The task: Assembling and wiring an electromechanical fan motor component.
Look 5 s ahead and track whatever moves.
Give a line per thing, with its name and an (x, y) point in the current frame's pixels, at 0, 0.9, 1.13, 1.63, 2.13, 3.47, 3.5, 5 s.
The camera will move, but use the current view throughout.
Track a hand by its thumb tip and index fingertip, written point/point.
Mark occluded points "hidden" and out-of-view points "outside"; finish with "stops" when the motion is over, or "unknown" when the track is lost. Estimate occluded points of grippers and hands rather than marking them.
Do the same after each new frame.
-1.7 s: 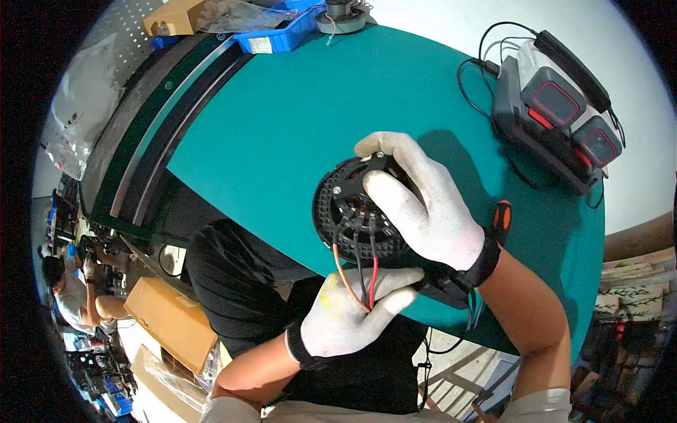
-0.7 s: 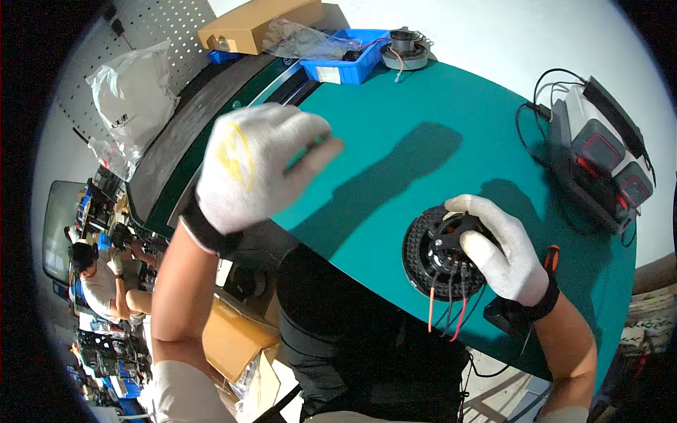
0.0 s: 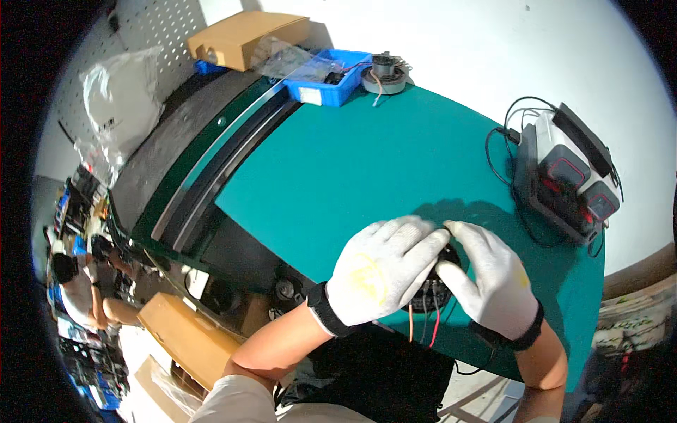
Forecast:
black and grey fan motor with wires: (432, 277) (439, 278) (438, 277) (434, 274) (434, 273) (416, 268) (415, 268) (423, 301)
left hand: (427, 261)/(441, 235) (440, 267)/(445, 248) (438, 269)/(446, 246) (432, 267)/(439, 247) (421, 257)/(430, 228) (408, 314)/(397, 246) (407, 320)/(398, 247) (390, 345)/(394, 330)
right hand: (443, 266)/(452, 226) (349, 349)/(366, 333) (354, 352)/(370, 332) (419, 325)/(405, 314) (423, 323)/(406, 319) (445, 345)/(431, 344) (449, 346)/(434, 348) (457, 370)/(457, 353)

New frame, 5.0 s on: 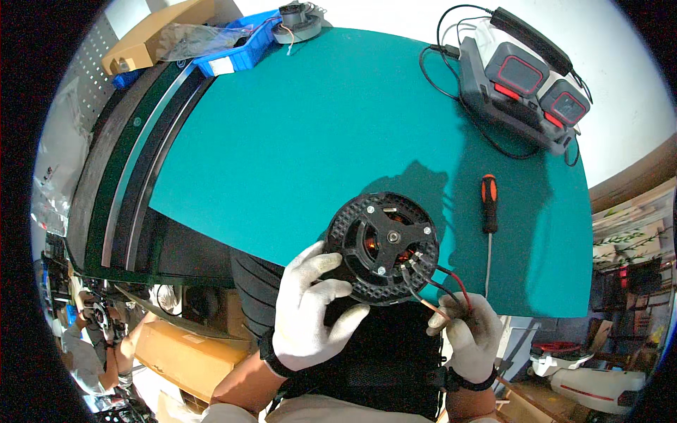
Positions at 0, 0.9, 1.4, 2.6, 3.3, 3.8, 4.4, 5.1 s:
left hand: (361, 308)/(357, 290) (369, 315)/(383, 294) (376, 308)/(365, 295) (381, 323)/(387, 301) (401, 322)/(392, 321) (408, 341)/(406, 311) (411, 385)/(420, 350) (401, 352)/(399, 329)
right hand: (448, 321)/(443, 300) (440, 322)/(433, 303) (435, 324)/(432, 302) (412, 334)/(400, 326) (419, 321)/(419, 308) (423, 324)/(425, 311) (458, 293)/(444, 281) (434, 312)/(429, 287)

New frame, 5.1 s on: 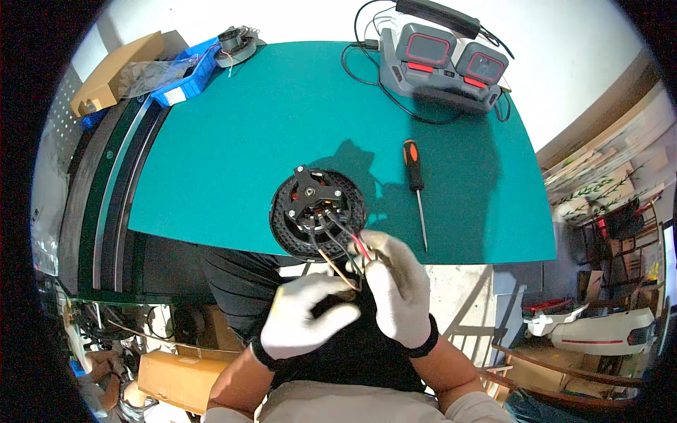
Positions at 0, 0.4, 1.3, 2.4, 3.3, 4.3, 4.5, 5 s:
black and grey fan motor with wires: (316, 209) (317, 208) (316, 209) (322, 207) (326, 207) (329, 215) (328, 215) (321, 217)
left hand: (355, 311)/(349, 290) (347, 289)/(330, 277) (371, 332)/(372, 295) (321, 276)/(330, 259) (340, 305)/(339, 288) (342, 309)/(340, 301) (341, 310)/(338, 303) (303, 307)/(276, 295)
right hand: (370, 264)/(360, 242) (369, 267)/(357, 251) (369, 266)/(354, 247) (337, 295)/(336, 280) (332, 315)/(335, 305) (342, 297)/(334, 288) (341, 298)/(333, 289) (333, 304)/(326, 298)

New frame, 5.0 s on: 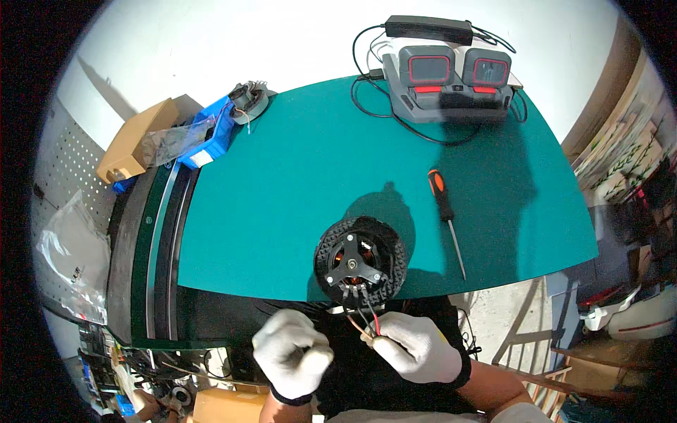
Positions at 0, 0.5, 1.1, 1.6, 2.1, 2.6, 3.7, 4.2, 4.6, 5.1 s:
black and grey fan motor with wires: (359, 262) (364, 267) (369, 285) (370, 282) (376, 280) (378, 279) stops
left hand: (346, 350)/(322, 341) (377, 292)/(344, 236) (353, 328)/(305, 265) (361, 329)/(338, 251) (368, 327)/(344, 251) (372, 327)/(345, 254) (374, 329)/(353, 258) (374, 325)/(352, 257) (371, 320)/(351, 259) (373, 325)/(352, 256)
right hand: (378, 341)/(371, 336) (368, 346)/(366, 335) (387, 335)/(404, 261) (379, 346)/(419, 241) (376, 342)/(430, 245) (384, 336)/(422, 241) (383, 339)/(437, 246) (379, 338)/(413, 253) (399, 322)/(432, 260) (392, 328)/(419, 259)

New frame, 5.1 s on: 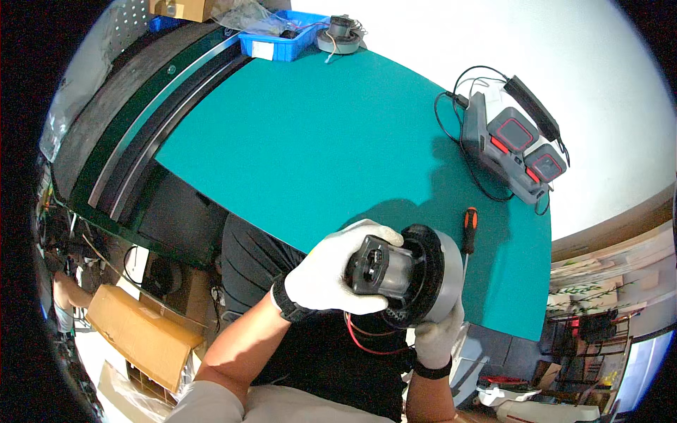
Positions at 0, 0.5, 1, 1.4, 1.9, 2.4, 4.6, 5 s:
right hand: (403, 323)/(430, 271) (411, 320)/(434, 271) (415, 302)/(445, 274) (415, 301)/(445, 281) (422, 301)/(452, 281) (435, 305)/(446, 276) (429, 311)/(451, 272) (404, 322)/(446, 275)

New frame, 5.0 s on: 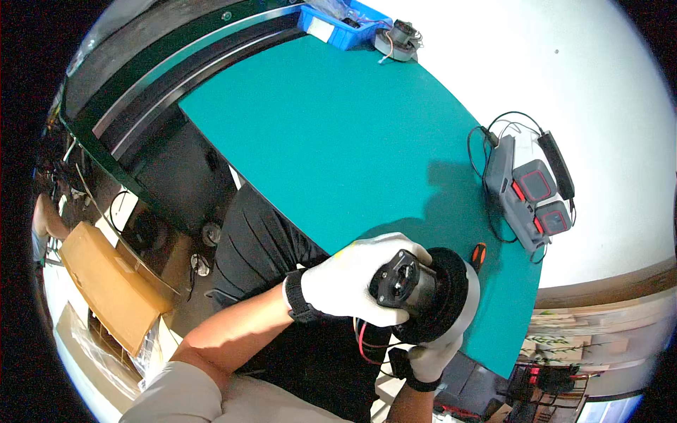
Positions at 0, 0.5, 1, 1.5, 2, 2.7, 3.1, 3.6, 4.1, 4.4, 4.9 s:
right hand: (400, 338)/(446, 300) (402, 350)/(457, 287) (384, 337)/(442, 287) (413, 341)/(449, 307) (406, 323)/(449, 288) (401, 326)/(444, 287) (396, 331)/(441, 288) (397, 321)/(447, 277) (398, 341)/(445, 301) (404, 341)/(448, 302) (418, 333)/(445, 312)

